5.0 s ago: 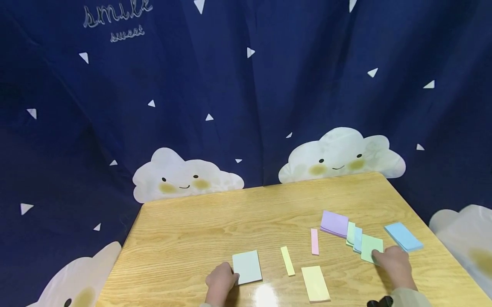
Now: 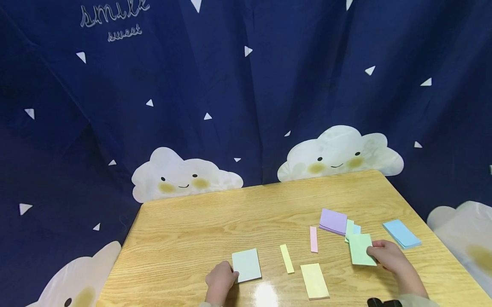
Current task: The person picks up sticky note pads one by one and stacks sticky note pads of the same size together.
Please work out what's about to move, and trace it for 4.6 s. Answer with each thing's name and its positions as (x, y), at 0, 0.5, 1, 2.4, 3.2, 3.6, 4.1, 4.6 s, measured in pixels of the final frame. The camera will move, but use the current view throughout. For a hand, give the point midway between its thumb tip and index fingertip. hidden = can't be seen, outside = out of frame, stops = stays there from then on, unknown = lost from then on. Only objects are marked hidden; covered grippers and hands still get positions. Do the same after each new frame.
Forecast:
green rectangular sticky note pad: (362, 250) (354, 250) (340, 256) (316, 274) (314, 279) stops
right hand: (371, 248) (364, 248) (349, 252) (324, 270) (324, 279) (326, 277) (341, 262) (361, 246)

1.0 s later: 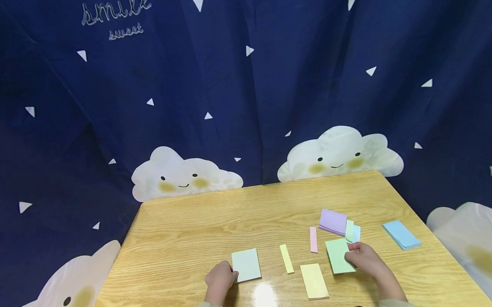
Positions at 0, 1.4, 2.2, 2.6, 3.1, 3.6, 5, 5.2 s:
green rectangular sticky note pad: (340, 256) (315, 274) (314, 279) stops
right hand: (349, 253) (324, 270) (324, 279) (325, 277) (341, 263) (360, 246) (397, 234) (402, 234)

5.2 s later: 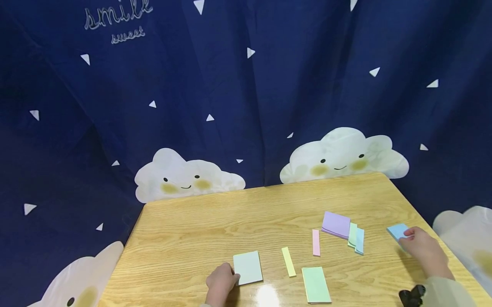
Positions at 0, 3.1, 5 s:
blue rectangular sticky note pad: (404, 237) (408, 253) hidden
right hand: (407, 238) (416, 257) unknown

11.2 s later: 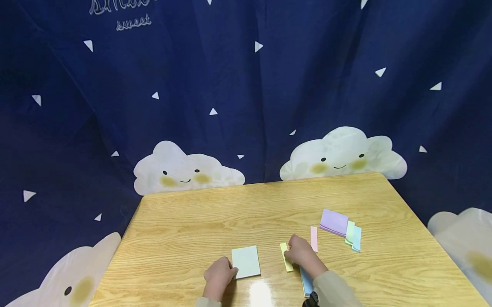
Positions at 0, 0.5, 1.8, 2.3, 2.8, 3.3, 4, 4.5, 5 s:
narrow yellow sticky note pad: (287, 257) (286, 257) (286, 252) (298, 248) (317, 252) (328, 253) (343, 262) (345, 265) (348, 268)
right hand: (292, 251) (289, 256) (291, 249) (301, 245) (320, 248) (331, 248) (346, 257) unknown

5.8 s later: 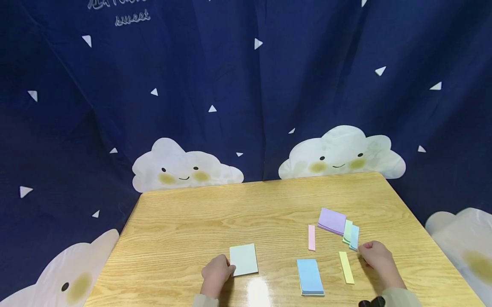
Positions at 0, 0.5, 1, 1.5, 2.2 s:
narrow blue sticky note pad: (354, 238) (355, 237) (354, 238) (361, 239) (365, 244)

